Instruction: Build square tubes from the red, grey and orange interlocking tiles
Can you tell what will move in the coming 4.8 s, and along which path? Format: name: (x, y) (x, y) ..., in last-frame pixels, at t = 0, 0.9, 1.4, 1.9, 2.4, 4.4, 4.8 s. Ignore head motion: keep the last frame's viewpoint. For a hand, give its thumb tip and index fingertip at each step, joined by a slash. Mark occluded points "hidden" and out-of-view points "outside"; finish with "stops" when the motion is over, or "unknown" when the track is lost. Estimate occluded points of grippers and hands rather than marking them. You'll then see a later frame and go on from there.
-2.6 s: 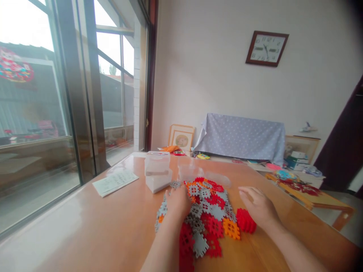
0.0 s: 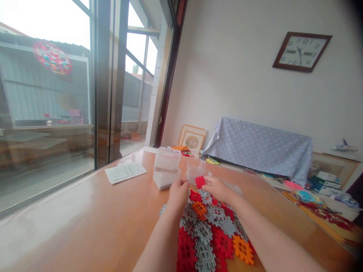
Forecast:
red interlocking tile: (200, 181) (206, 186) (208, 188) (208, 185) hidden (270, 235) hidden

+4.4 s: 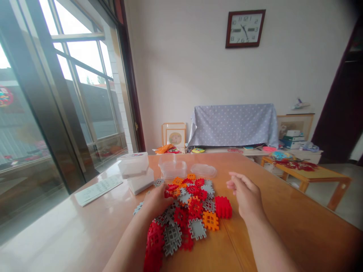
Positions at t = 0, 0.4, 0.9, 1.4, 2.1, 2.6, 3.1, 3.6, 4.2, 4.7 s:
red interlocking tile: hidden (178, 190) (195, 195) (199, 197) (221, 200) (221, 202) (221, 202) hidden hidden hidden
red interlocking tile: hidden hidden hidden hidden hidden hidden (172, 191) (182, 189) (202, 194) (222, 198)
right hand: (233, 176)/(231, 174) (211, 186)/(207, 181) (198, 198)/(194, 187) (205, 205)/(198, 186) (228, 208)/(219, 193) (221, 193)/(216, 184) (216, 189)/(214, 183) (209, 190)/(206, 179) (214, 195)/(208, 178) (228, 205)/(216, 188)

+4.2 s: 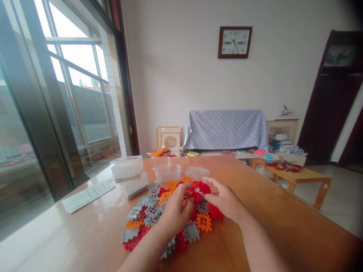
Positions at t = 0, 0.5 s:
red interlocking tile: (196, 196) (215, 200)
left hand: (192, 201)/(194, 188) (196, 219)/(204, 200)
right hand: (207, 197)/(202, 180) (221, 206)/(210, 190)

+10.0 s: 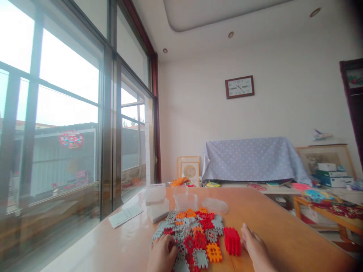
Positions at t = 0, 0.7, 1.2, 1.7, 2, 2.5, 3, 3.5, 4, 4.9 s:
red interlocking tile: hidden hidden hidden (170, 237) (168, 234) (194, 245) (212, 267) (237, 234) (233, 230) (230, 232)
left hand: (172, 249)/(174, 247) (167, 248)/(170, 240) (171, 251)/(172, 249) (169, 248)/(169, 244) (167, 236)/(164, 235) (189, 253)/(188, 241) outside/(206, 267) (181, 266)/(184, 260) (171, 260)/(172, 256) (170, 257)/(171, 256)
right hand: (243, 227)/(241, 230) (245, 228)/(242, 231) (245, 228)/(242, 231) (244, 228)/(241, 232) (245, 229)/(242, 234) (214, 256)/(214, 229) outside/(210, 252) (243, 245)/(236, 225) (239, 239)/(232, 223) (233, 235)/(228, 222)

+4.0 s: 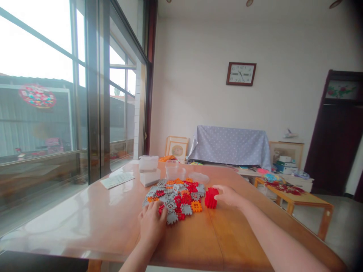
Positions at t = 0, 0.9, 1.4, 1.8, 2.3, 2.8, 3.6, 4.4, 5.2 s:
red interlocking tile: hidden hidden hidden hidden hidden hidden (162, 214) (183, 211) (214, 189)
left hand: (164, 208)/(164, 206) (163, 207)/(163, 207) (174, 215)/(164, 201) (169, 218)/(165, 207) (161, 211)/(159, 199) (154, 205)/(156, 197) (155, 203)/(158, 199) (183, 205)/(182, 209) (178, 202)/(177, 208)
right hand: (216, 198)/(212, 188) (212, 195)/(210, 187) (191, 211)/(190, 198) (177, 226)/(179, 206) (187, 211)/(186, 207) (189, 200)/(187, 196) (165, 218)/(166, 224) (187, 205)/(185, 203) (215, 194)/(212, 185)

